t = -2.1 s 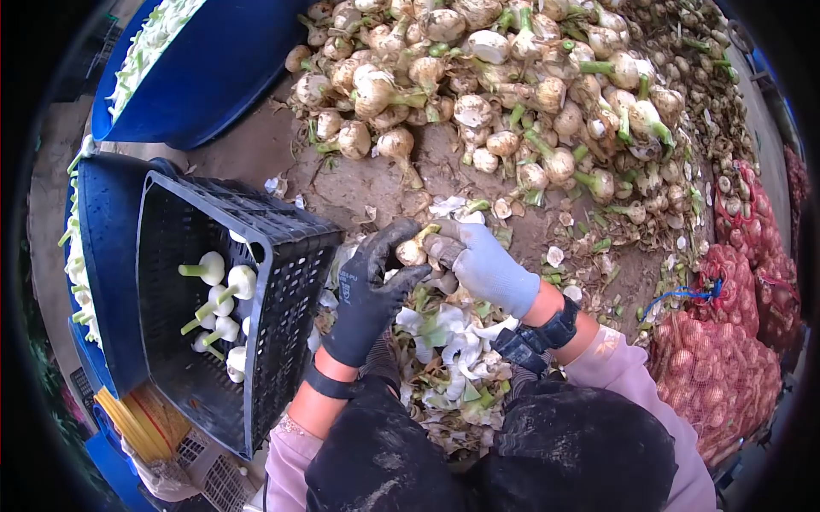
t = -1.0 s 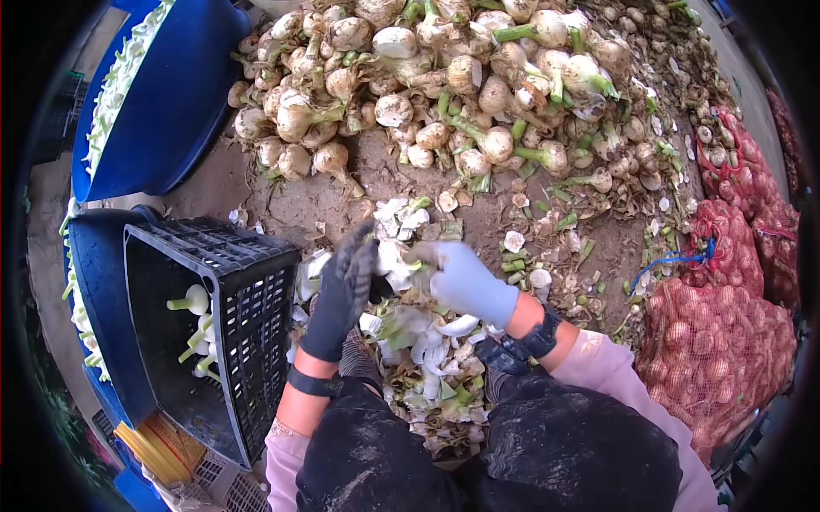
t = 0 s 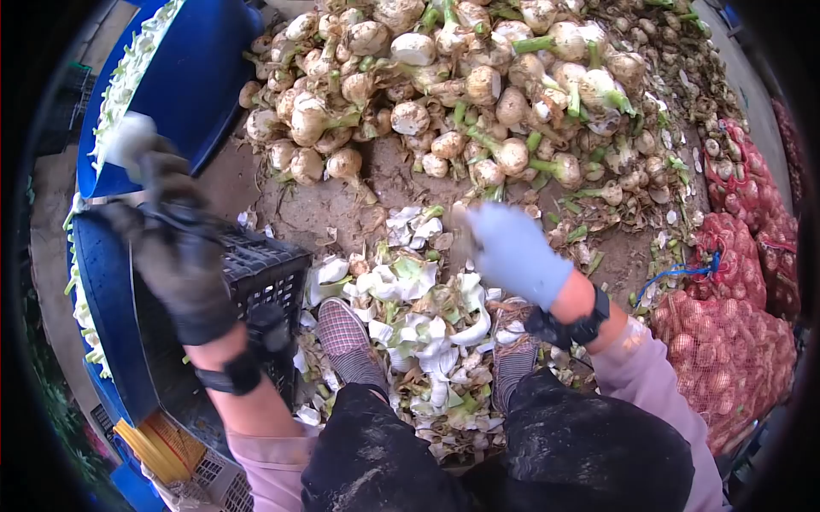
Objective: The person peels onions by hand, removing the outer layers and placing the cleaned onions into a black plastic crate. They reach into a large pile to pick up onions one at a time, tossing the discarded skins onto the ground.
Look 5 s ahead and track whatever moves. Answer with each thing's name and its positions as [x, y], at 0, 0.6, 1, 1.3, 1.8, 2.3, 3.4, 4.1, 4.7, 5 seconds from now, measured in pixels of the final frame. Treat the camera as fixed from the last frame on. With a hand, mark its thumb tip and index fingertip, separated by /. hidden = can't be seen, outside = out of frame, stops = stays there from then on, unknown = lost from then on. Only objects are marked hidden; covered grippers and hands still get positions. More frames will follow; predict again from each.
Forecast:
dirty onion with pale green stem: [447, 145] [420, 267] [418, 268] [417, 266] [414, 270] [398, 261] [327, 211] hidden hidden hidden
small white onion with green stem: [434, 165] [434, 165] [434, 165] [434, 165] [434, 165] [434, 165] [434, 165] [398, 253] [415, 263] [418, 274]
left hand: [132, 189]/[173, 139] [434, 290]/[422, 233] [434, 292]/[424, 239] [416, 269]/[423, 239] [431, 301]/[420, 242] [376, 254]/[412, 237] [275, 216]/[295, 195] [416, 269]/[407, 235] [426, 279]/[417, 240] [425, 288]/[416, 252]
right hand: [468, 242]/[454, 213] [429, 267]/[427, 248] [439, 264]/[432, 274] [441, 259]/[446, 268] [434, 258]/[434, 280] [430, 267]/[427, 258] [476, 344]/[472, 325] [431, 256]/[419, 242] [437, 259]/[431, 261] [440, 267]/[445, 267]

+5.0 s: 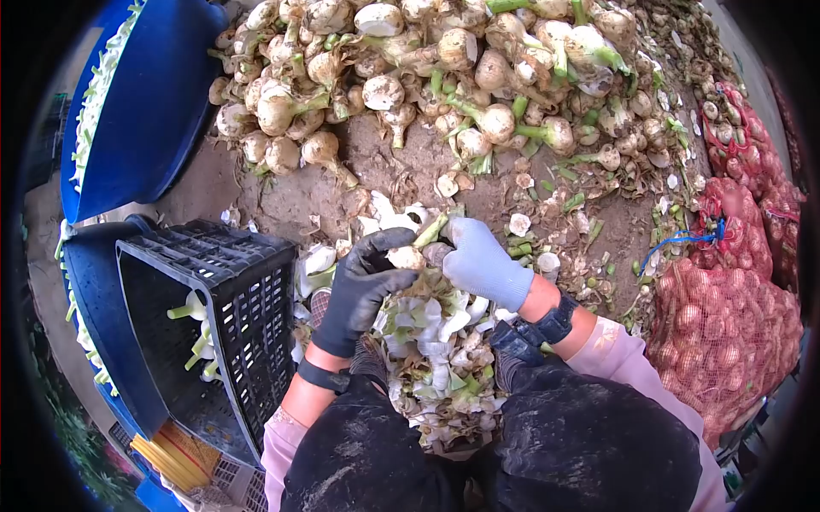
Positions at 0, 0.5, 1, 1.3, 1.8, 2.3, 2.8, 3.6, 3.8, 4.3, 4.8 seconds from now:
small white onion with green stem: [406, 256] [397, 253] [408, 258] [398, 251] [362, 228] [50, 169] hidden hidden hidden hidden hidden
small pale onion: [448, 123] [448, 123] [448, 123] [448, 123] [448, 123] [448, 123] [448, 122] [376, 226] [386, 246] [388, 246] [375, 240]
left hand: [411, 274]/[400, 235] [399, 257]/[394, 224] [408, 276]/[406, 236] [396, 254]/[389, 227] [339, 233]/[347, 216] [81, 217]/[111, 150] [370, 240]/[371, 225] [391, 245]/[370, 203] [399, 264]/[385, 220] [403, 268]/[390, 223] [353, 234]/[375, 210]
right hand: [427, 249]/[433, 247] [423, 249]/[415, 238] [444, 229]/[443, 222] [430, 247]/[418, 236] [462, 263]/[458, 231] [429, 186]/[422, 178] [441, 150]/[442, 145] [400, 218]/[388, 203] [405, 231]/[404, 244] [413, 235]/[407, 248] [407, 240]/[405, 233]

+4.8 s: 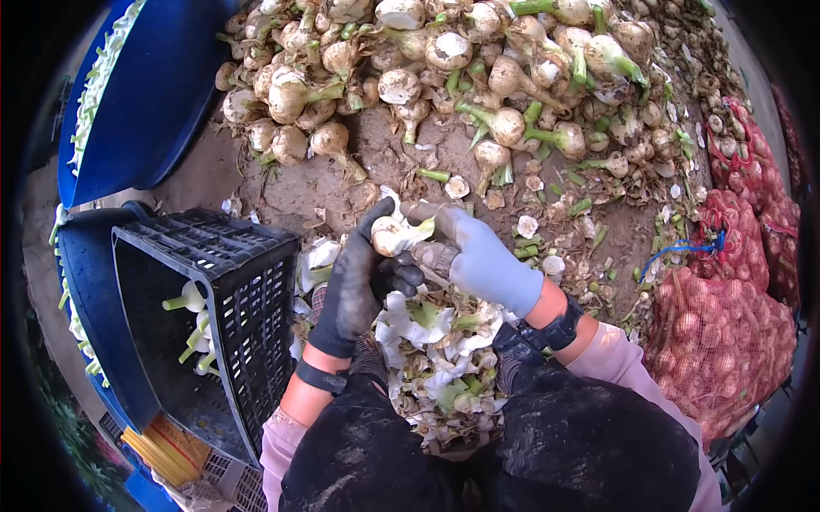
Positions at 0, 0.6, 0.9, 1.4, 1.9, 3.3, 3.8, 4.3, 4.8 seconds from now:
small pale onion: [391, 236] [402, 243] [392, 241] [407, 254] [361, 224] hidden hidden hidden hidden
onion with ragged green stem: [491, 155] [491, 155] [491, 155] [491, 155] [491, 155] [415, 256] [408, 253] [417, 256] [406, 276]
left hand: [367, 228]/[388, 205] [395, 253]/[386, 222] [395, 251]/[381, 213] [403, 252]/[404, 230] [334, 223]/[358, 213] [430, 283]/[417, 225] [402, 266]/[413, 231] [434, 280]/[416, 223] [423, 290]/[396, 226]
right hand: [422, 237]/[418, 230] [424, 247]/[430, 254] [421, 267]/[429, 265] [434, 248]/[424, 238] [534, 240]/[510, 226] [441, 243]/[441, 265] [433, 247]/[432, 253] [438, 251]/[421, 244] [426, 257]/[419, 249]

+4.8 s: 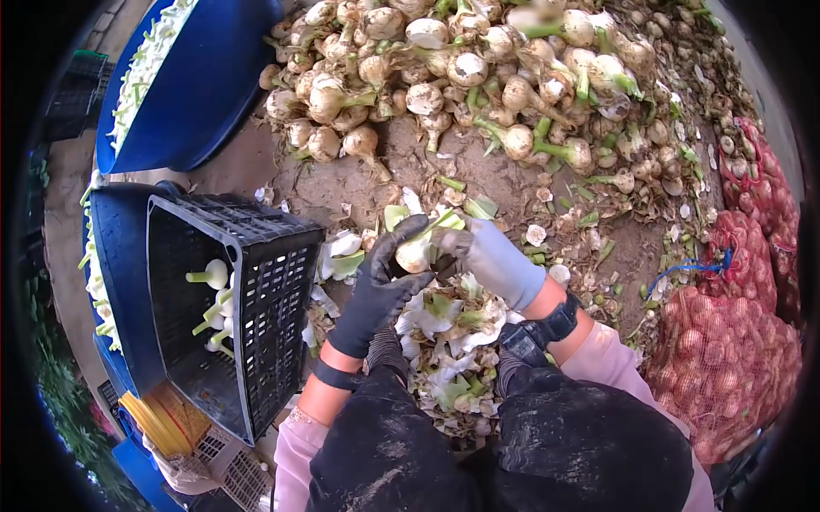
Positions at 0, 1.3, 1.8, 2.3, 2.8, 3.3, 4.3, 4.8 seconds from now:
onion with ragged green stem: [415, 253] [417, 236] [386, 214] [408, 219] [112, 61] hidden hidden hidden
round onion with long green stem: [516, 141] [516, 141] [516, 141] [516, 141] [491, 189] [460, 245] [446, 230] [422, 248]
left hand: [431, 275]/[411, 216] [425, 240]/[422, 227] [350, 220]/[361, 201] [379, 213]/[397, 213] [158, 139]/[214, 81] [474, 273]/[465, 217] [443, 240]/[436, 210] [405, 213]/[438, 222]
right hand: [435, 244]/[431, 239] [447, 271]/[441, 249] [522, 273]/[529, 257] [463, 209]/[451, 228] [499, 155]/[494, 124] [478, 224]/[471, 231] [472, 251]/[466, 242] [492, 245]/[490, 234]

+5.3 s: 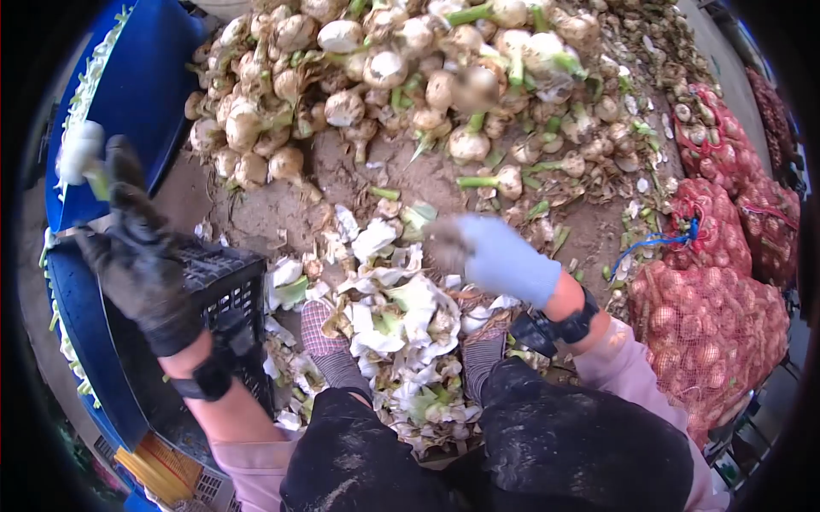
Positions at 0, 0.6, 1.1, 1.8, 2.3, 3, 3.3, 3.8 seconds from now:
yellowish onion with green stem: [509, 182] [400, 257] [399, 263] [384, 245] [385, 272] hidden hidden hidden
small brownish onion with green stem: [573, 165] [573, 165] [573, 165] [573, 165] [573, 165] [514, 199] [466, 226] [402, 257]
left hand: [117, 209]/[137, 157] [425, 288]/[408, 229] [399, 271]/[401, 232] [372, 251]/[399, 256] [388, 249]/[387, 245] [86, 188]/[118, 128] [434, 269]/[420, 216] [421, 284]/[400, 228]
right hand: [450, 253]/[438, 230] [429, 239]/[426, 254] [431, 256]/[429, 251] [422, 252]/[414, 238] [414, 288]/[420, 280] [538, 194]/[533, 177] [482, 225]/[486, 218] [424, 245]/[426, 266]

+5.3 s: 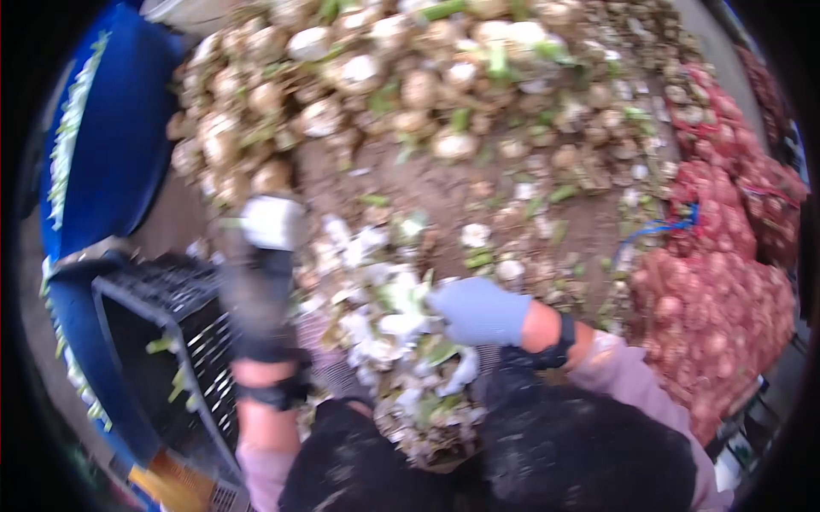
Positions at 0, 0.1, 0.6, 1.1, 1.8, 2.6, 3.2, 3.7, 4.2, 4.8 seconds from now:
small brownish onion with green stem: [270, 223] [98, 162] hidden hidden hidden hidden hidden hidden hidden hidden
small onion with dry stem: [566, 159] [566, 159] [424, 255] [387, 270] [355, 263] [323, 278] [249, 269] [268, 271] [268, 276] [282, 272]
left hand: [257, 239]/[259, 209] [124, 225]/[137, 175] [421, 281]/[409, 228] [402, 292]/[383, 245] [375, 285]/[350, 229] [301, 259]/[296, 230] [220, 266]/[250, 237] [240, 262]/[260, 252] [247, 268]/[266, 259] [255, 266]/[274, 260]
right hand: [448, 325]/[437, 312] [477, 288]/[464, 264] [472, 241]/[457, 211] [406, 261]/[406, 272] [376, 251]/[376, 272] [353, 283]/[348, 276] [365, 370]/[356, 356] [313, 276]/[309, 273] [333, 286]/[319, 285] [342, 387]/[329, 385]

